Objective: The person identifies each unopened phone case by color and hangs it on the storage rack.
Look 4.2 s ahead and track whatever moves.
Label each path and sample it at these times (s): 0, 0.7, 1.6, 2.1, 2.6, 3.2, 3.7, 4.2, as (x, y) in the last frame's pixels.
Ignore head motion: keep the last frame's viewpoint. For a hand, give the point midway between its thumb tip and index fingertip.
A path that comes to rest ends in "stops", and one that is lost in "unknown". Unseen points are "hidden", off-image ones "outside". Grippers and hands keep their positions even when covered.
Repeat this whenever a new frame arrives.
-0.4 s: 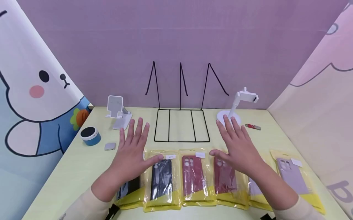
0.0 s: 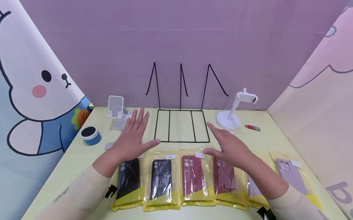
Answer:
red phone case in yellow pouch: (195, 178) (195, 178) (194, 176) (193, 170) (195, 147) (212, 123) (218, 115) (215, 107)
right hand: (204, 138) (192, 155) (196, 149) (194, 141) (202, 129) (226, 103) (228, 94) (223, 86)

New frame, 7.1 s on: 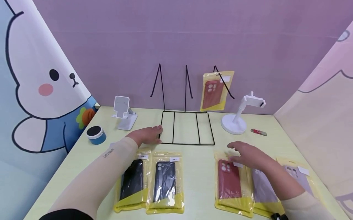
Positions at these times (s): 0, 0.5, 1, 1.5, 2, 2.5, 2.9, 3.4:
red phone case in yellow pouch: (230, 182) (230, 182) (230, 181) (229, 177) (227, 153) (231, 128) (225, 113) (218, 109)
right hand: (227, 153) (227, 160) (230, 156) (229, 147) (235, 134) (240, 106) (235, 97) (229, 90)

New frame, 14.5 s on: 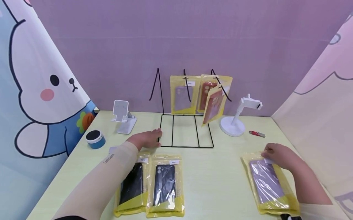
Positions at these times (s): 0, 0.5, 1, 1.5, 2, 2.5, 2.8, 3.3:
lilac phone case in yellow pouch: (268, 182) (237, 168) (212, 153) (199, 138) (187, 121) (184, 115) (183, 111) (182, 104)
right hand: (263, 155) (240, 142) (224, 136) (211, 123) (197, 106) (194, 98) (194, 93) (192, 87)

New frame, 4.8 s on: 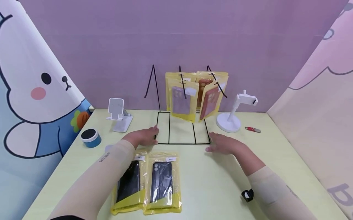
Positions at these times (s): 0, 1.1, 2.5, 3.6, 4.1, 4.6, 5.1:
black phone case in yellow pouch: (162, 183) (162, 183) (165, 159) (153, 113) (154, 101) (155, 94) hidden
left hand: (157, 135) (158, 142) (156, 134) (142, 92) (143, 81) (145, 75) unknown

